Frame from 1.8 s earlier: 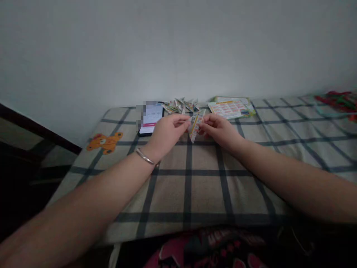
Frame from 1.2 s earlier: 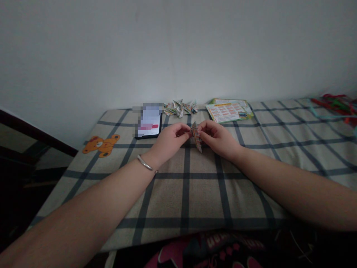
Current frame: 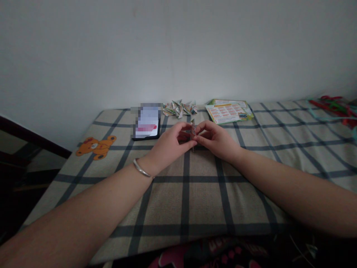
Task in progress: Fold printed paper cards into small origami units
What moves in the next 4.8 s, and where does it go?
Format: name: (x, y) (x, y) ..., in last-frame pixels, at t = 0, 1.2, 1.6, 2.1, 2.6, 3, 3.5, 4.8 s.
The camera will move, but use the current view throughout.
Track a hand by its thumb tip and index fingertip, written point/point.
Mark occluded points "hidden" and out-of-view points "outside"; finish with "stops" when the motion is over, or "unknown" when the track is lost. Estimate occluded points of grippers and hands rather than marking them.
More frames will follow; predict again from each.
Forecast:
folded printed paper origami unit: (194, 134) (193, 139) (194, 139) (194, 141) (194, 144) (193, 142) (193, 142) (191, 144)
left hand: (196, 142)/(194, 128) (190, 140)/(194, 132) (191, 142)/(194, 131) (191, 143)/(197, 133) (190, 145)/(195, 139) (188, 140)/(189, 135) (188, 142)/(187, 138) (184, 145)/(186, 145)
right hand: (194, 139)/(196, 135) (198, 139)/(200, 137) (194, 139)/(199, 137) (198, 138)/(200, 136) (203, 142)/(202, 143) (200, 141)/(204, 141) (201, 140)/(201, 141) (201, 149)/(195, 149)

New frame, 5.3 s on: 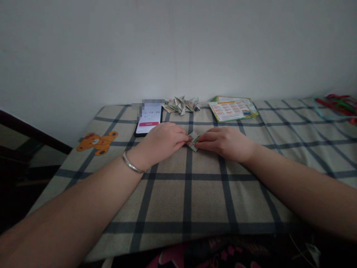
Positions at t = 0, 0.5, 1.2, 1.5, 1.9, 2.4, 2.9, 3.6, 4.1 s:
right hand: (204, 149)/(195, 148) (203, 147)/(196, 149) (199, 148)/(194, 145) (197, 144)/(192, 138) (195, 143)/(191, 137) (199, 143)/(197, 141) (203, 145)/(197, 141) (209, 144)/(204, 145) (205, 145)/(201, 143)

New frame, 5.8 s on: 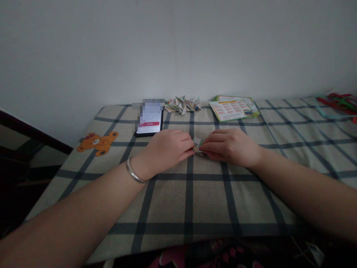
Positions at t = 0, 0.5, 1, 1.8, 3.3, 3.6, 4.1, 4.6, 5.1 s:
folded printed paper origami unit: (198, 147) (199, 147) (199, 148) (200, 149) (205, 150) stops
left hand: (194, 152)/(188, 150) (192, 149)/(186, 150) (193, 148)/(187, 147) (190, 149)/(188, 149) (193, 158)/(197, 158) (192, 158)/(196, 160) (196, 156)/(198, 155) (198, 155)/(198, 153) (197, 157)/(199, 156)
right hand: (205, 153)/(202, 151) (207, 147)/(206, 147) (206, 145)/(206, 146) (210, 147)/(213, 147) (204, 145)/(208, 147) (205, 144)/(209, 147) (206, 144)/(208, 145) (206, 144)/(210, 146) (213, 148)/(210, 150)

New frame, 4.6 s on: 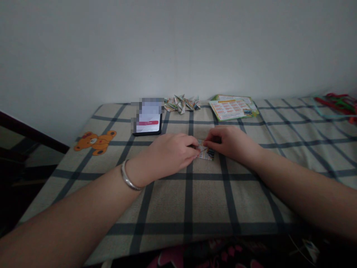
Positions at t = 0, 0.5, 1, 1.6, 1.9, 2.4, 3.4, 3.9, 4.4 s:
left hand: (197, 155)/(197, 152) (197, 157)/(198, 155) (196, 158)/(201, 156) (192, 158)/(199, 157) (189, 158)/(199, 158) (189, 156)/(201, 159) (188, 157)/(200, 161) (193, 150)/(199, 150) (196, 151)/(199, 144)
right hand: (206, 143)/(209, 145) (213, 148)/(210, 150) (217, 148)/(208, 152) (218, 149)/(206, 153) (219, 149)/(209, 152) (224, 147)/(215, 149) (224, 148)/(216, 151) (216, 147)/(215, 147) (212, 149)/(214, 150)

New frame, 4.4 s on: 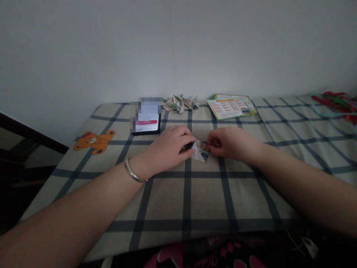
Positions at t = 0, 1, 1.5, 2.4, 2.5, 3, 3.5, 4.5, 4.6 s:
folded printed paper origami unit: (200, 150) (194, 142) (198, 138) (199, 142) (200, 142) (200, 141) (198, 138) (194, 138) (193, 140)
left hand: (194, 149)/(197, 142) (190, 135)/(195, 124) (191, 135)/(195, 133) (194, 141)/(194, 144) (195, 143)/(194, 145) (196, 142)/(193, 145) (192, 139)/(189, 141) (185, 135)/(185, 137) (185, 136)/(185, 137)
right hand: (210, 147)/(212, 148) (204, 141)/(204, 138) (209, 139)/(210, 139) (206, 143)/(206, 145) (206, 143)/(206, 146) (205, 143)/(207, 146) (206, 142)/(208, 143) (208, 140)/(201, 138) (208, 142)/(199, 140)

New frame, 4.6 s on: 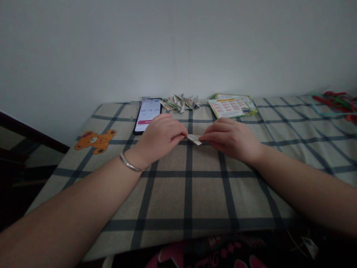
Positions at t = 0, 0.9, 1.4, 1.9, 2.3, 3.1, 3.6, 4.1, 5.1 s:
folded printed paper origami unit: (194, 139) (195, 148) (199, 146) stops
left hand: (186, 135)/(186, 137) (186, 142)/(188, 143) (194, 152)/(192, 149) (192, 150)/(191, 148) (190, 149)/(189, 151) (191, 150)/(190, 151) (193, 152)/(190, 152) (192, 151)/(191, 153) (193, 149)/(193, 152)
right hand: (209, 141)/(200, 139) (202, 155)/(203, 151) (205, 154)/(206, 151) (212, 147)/(211, 147) (212, 150)/(208, 149) (208, 152)/(202, 151) (208, 149)/(204, 152) (210, 147)/(213, 148) (210, 147)/(209, 147)

